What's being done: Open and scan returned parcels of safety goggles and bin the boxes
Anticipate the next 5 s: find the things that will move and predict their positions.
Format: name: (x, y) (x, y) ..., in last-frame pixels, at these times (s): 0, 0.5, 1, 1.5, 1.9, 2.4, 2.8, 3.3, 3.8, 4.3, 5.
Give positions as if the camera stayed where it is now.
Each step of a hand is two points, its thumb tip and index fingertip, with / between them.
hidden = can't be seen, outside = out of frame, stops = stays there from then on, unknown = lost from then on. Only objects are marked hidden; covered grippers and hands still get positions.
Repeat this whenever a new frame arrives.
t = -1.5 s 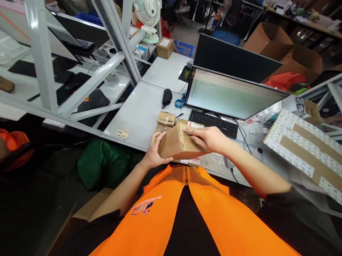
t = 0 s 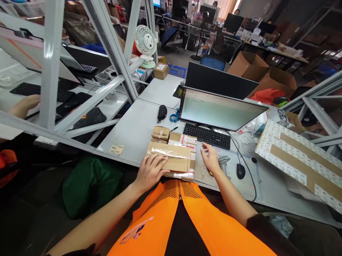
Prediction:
brown cardboard shipping box: (169, 157) (167, 156) (171, 153) (171, 155) (169, 158) (171, 154) (169, 155) (173, 161) (176, 165) (183, 166) (186, 159)
yellow and black utility knife: (209, 169) (211, 166) (213, 162) stops
left hand: (168, 168)/(170, 159) (169, 168)/(168, 160) (169, 170)/(170, 161) (159, 168)/(163, 173) (161, 175)/(164, 170) (165, 163)/(178, 152) (163, 165)/(173, 152) (166, 172)/(177, 155) (170, 177)/(181, 158) (178, 175)/(184, 158) (169, 168)/(178, 156)
right hand: (201, 150)/(199, 143) (175, 155)/(176, 151) (180, 137)/(181, 140) (184, 136)/(185, 139) (183, 137)/(184, 141) (183, 136)/(184, 139) (174, 168)/(173, 164) (189, 173)/(180, 168) (194, 176)/(200, 174) (204, 164)/(201, 165) (208, 159)/(204, 159)

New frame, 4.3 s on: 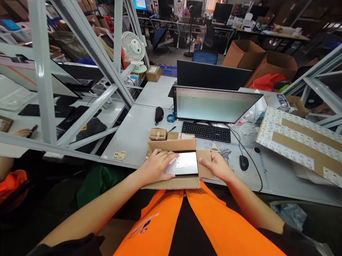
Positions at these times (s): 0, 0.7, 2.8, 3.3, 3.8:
brown cardboard shipping box: (178, 164) (182, 157) (203, 154) outside hidden
white safety goggles box: (182, 164) (182, 164) hidden hidden (314, 182)
left hand: (174, 174)/(179, 156) (166, 168)/(174, 155) unknown
right hand: (198, 159)/(196, 161) (203, 155)/(201, 155) (241, 189)/(228, 143) unknown

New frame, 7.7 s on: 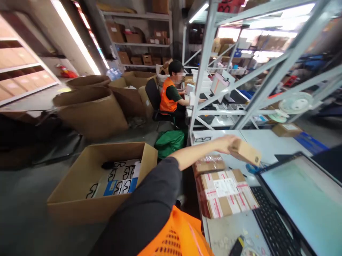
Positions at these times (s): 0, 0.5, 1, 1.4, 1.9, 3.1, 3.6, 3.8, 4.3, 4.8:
small brown Mi parcel: (246, 152) (250, 218) outside outside outside outside (257, 252) (255, 234) (233, 177) (233, 177)
left hand: (231, 155)/(241, 145) (235, 220)/(231, 211) outside/(243, 241) outside/(231, 242) outside/(226, 227) outside/(228, 237) (242, 227)/(244, 217) (239, 207)/(244, 204) (221, 177)/(228, 167) (289, 248)/(287, 238)

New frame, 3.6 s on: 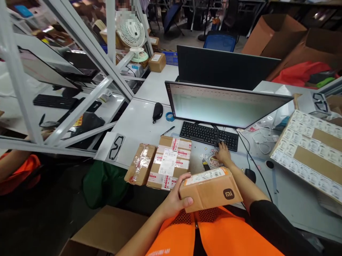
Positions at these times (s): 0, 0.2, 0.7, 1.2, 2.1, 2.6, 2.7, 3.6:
small brown Mi parcel: (211, 189) (201, 185) (162, 157) stops
left hand: (193, 202)/(191, 177) (179, 195)/(183, 172) (156, 172)/(149, 158) (215, 144)/(211, 139) (198, 135)/(190, 130) (198, 135)/(193, 134) stops
right hand: (217, 152)/(219, 144) (216, 150)/(219, 142) (248, 176)/(255, 172) (246, 177)/(252, 171) stops

